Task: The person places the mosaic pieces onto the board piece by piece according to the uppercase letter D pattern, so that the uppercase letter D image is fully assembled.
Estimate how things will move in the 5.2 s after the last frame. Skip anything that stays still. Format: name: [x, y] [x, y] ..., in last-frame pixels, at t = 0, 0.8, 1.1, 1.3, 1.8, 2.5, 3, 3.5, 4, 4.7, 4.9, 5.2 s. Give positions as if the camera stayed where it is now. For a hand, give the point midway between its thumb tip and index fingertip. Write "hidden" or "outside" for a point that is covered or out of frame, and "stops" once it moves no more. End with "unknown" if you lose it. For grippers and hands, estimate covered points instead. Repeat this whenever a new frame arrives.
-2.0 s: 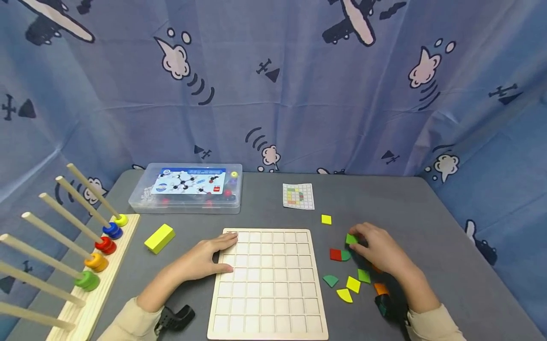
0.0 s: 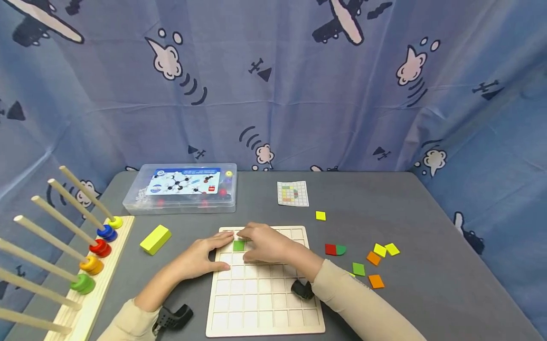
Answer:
light green square tile: [358, 269] [358, 269] [358, 269] [359, 269] [359, 266] [300, 244] [255, 246] [250, 245] stops
right hand: [249, 246] [345, 255] [364, 269] [365, 272] [365, 268] [308, 245] [264, 246] [258, 245] [262, 243] [309, 218] [327, 211] [332, 209]

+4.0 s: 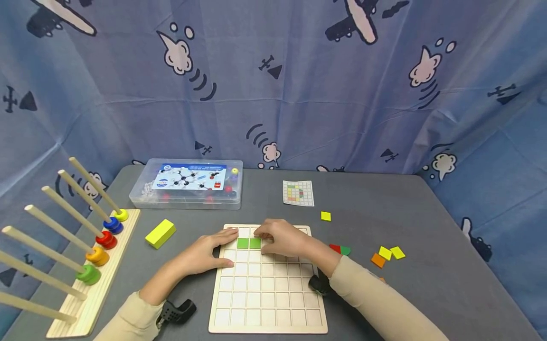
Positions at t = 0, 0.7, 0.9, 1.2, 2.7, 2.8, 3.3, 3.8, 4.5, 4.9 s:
yellow square tile: [326, 216] [326, 216] [326, 216] [326, 216] [295, 234] [289, 237] [271, 242] stops
right hand: [266, 242] [314, 219] [332, 212] [337, 210] [306, 234] [300, 237] [281, 241] [277, 244] [309, 234] [346, 243]

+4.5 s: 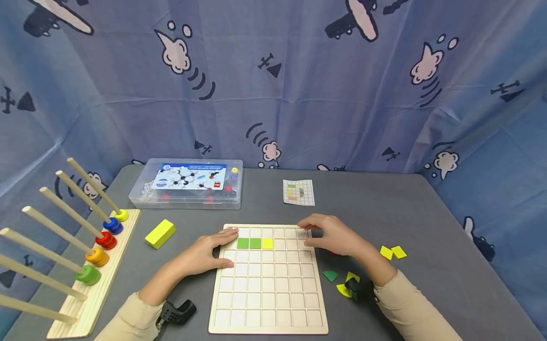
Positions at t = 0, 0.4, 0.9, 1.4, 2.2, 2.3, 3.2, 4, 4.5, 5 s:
dark green quarter-circle tile: hidden hidden [346, 251] [345, 251] [335, 248] [326, 249] [280, 255] stops
right hand: [309, 234] [346, 243] [350, 251] [350, 251] [342, 243] [334, 244] [287, 250] [288, 251] [322, 248] [357, 268]

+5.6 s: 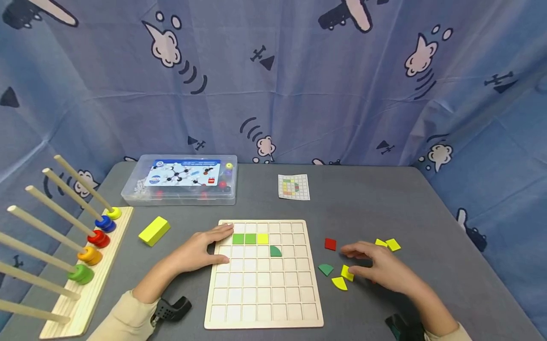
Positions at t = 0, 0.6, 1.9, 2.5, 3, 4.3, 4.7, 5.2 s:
red square tile: [330, 243] [330, 243] [280, 262] stops
dark green quarter-circle tile: [326, 269] [326, 269] [326, 269] [326, 269] [326, 269] [325, 267] [318, 265] [301, 275]
right hand: [351, 259] [340, 244] [288, 263] [286, 264] [316, 254] [330, 264] [326, 264] [310, 275]

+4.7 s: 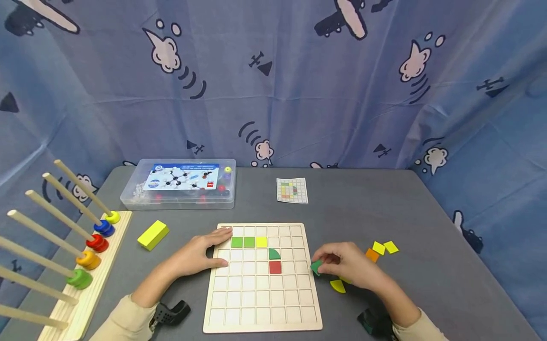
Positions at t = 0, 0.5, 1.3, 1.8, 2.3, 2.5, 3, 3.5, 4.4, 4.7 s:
dark green quarter-circle tile: [316, 267] [300, 277] [276, 280] stops
yellow quarter-circle tile: [338, 286] [338, 286] [338, 286] [338, 286] [338, 286] [338, 286] [337, 283] [338, 280] [314, 276] [287, 285]
right hand: [324, 266] [308, 277] [285, 281] [286, 278] [320, 269] [337, 268] [339, 285] [342, 281] [320, 278] [294, 288]

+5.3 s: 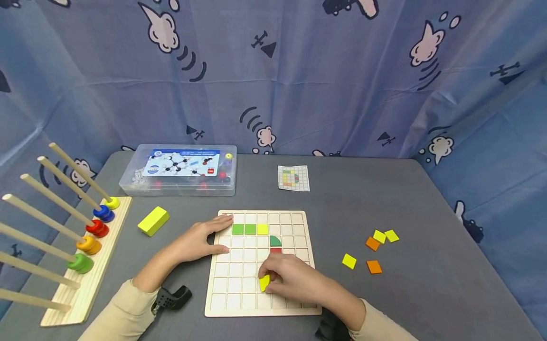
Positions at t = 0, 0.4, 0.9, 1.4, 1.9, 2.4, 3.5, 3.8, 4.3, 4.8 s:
orange square tile: [374, 267] [374, 267] [374, 267] [374, 267] [375, 267] [375, 267] [328, 271] [297, 274] [260, 280] [248, 283]
right hand: [273, 283] [271, 283] [273, 280] [307, 267] [354, 257] [376, 265] [336, 272] [307, 275] [270, 282] [260, 284]

